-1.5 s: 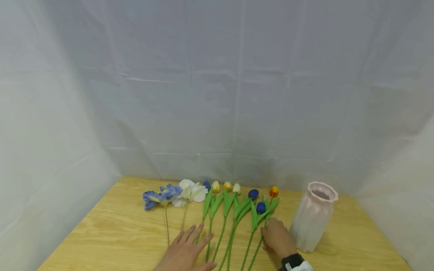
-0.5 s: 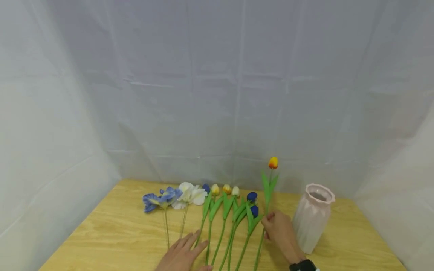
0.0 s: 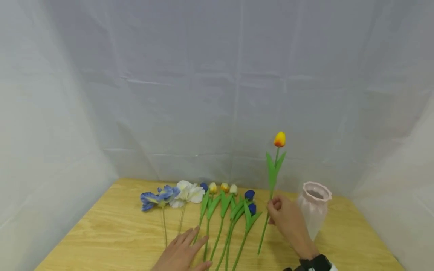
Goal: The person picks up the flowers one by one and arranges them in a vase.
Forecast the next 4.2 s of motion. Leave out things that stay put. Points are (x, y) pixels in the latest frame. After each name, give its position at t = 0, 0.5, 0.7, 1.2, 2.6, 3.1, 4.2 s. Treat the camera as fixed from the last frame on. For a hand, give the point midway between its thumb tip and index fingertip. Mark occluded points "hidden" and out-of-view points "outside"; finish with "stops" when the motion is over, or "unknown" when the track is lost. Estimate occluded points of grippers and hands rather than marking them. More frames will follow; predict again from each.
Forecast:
orange-yellow tulip: (272, 187) (292, 168) (304, 161) (351, 144) (339, 162) (329, 175) (324, 181)
left hand: (205, 244) (210, 243) (212, 243) (212, 243) (231, 239) (252, 238) (224, 236)
right hand: (261, 202) (280, 187) (288, 182) (321, 166) (322, 183) (317, 190) (264, 218)

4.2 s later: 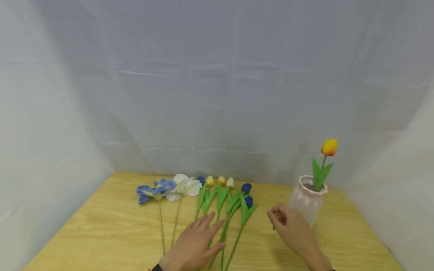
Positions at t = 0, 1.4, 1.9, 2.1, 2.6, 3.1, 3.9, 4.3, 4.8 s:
blue tulip with white sprig: (244, 220) (246, 222) (244, 215) (249, 210) (267, 195) (293, 177) (356, 135) (344, 140) (331, 166)
left hand: (219, 229) (182, 230) (184, 227) (189, 226) (210, 225) (231, 226) (241, 226) (242, 228) (237, 229)
right hand: (260, 211) (235, 231) (235, 221) (240, 216) (258, 200) (281, 185) (331, 149) (324, 153) (316, 170)

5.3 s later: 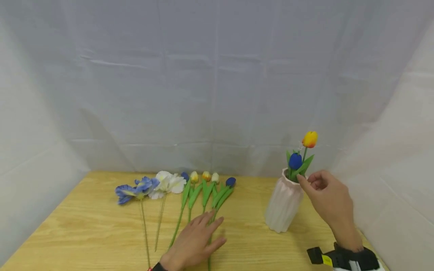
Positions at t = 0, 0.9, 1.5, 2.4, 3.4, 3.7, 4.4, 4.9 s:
blue tulip: (216, 207) (216, 207) (216, 207) (215, 209) (233, 198) (241, 185) (316, 151) (360, 150)
left hand: (219, 225) (195, 224) (180, 226) (169, 231) (178, 231) (184, 229) (204, 221) (215, 217)
right hand: (294, 179) (243, 205) (222, 215) (209, 222) (223, 211) (231, 197) (284, 168) (322, 159)

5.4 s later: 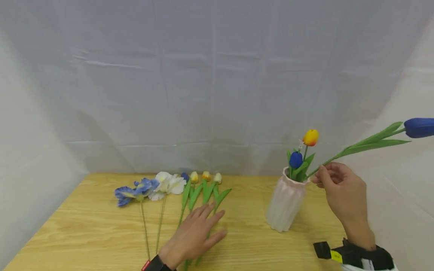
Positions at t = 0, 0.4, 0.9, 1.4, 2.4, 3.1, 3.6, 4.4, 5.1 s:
blue tulip: (344, 153) (332, 160) (321, 176) (314, 169) stops
white tulip: (217, 204) (217, 204) (217, 204) (217, 204) (217, 204) (217, 204) (215, 207) (236, 191) (288, 154)
left hand: (219, 219) (219, 220) (220, 222) (214, 223) (186, 227) (164, 231) (164, 229) (179, 228) (193, 222)
right hand: (311, 167) (301, 175) (293, 188) (268, 202) (228, 222) (210, 220) (206, 219) (226, 199) (268, 170)

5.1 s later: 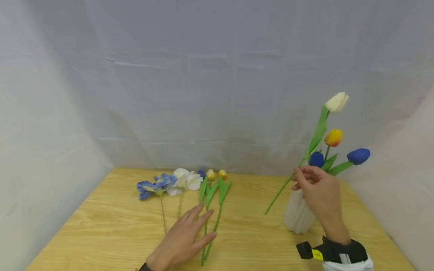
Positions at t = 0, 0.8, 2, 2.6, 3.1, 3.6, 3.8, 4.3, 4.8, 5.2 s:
white tulip: (307, 154) (361, 147) (355, 162) (342, 173) stops
left hand: (209, 218) (229, 219) (238, 223) (233, 223) (218, 221) (204, 220) (197, 221) (181, 223) stops
right hand: (286, 170) (324, 164) (325, 176) (297, 202) (266, 213) (244, 218) (234, 217) (217, 215) stops

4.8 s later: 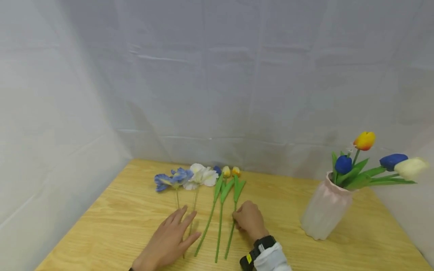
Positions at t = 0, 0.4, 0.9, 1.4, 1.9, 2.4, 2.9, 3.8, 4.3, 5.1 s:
pale yellow tulip: (236, 201) (240, 202) (249, 196) (264, 187) (285, 182) (312, 180) (394, 164) outside (399, 169) (386, 183)
left hand: (194, 219) (195, 219) (202, 217) (216, 216) (236, 216) (249, 218) (256, 217) (260, 215) (257, 217) (254, 219)
right hand: (230, 216) (231, 216) (239, 209) (253, 201) (272, 198) (295, 198) (350, 177) (378, 167) (352, 177) (321, 203)

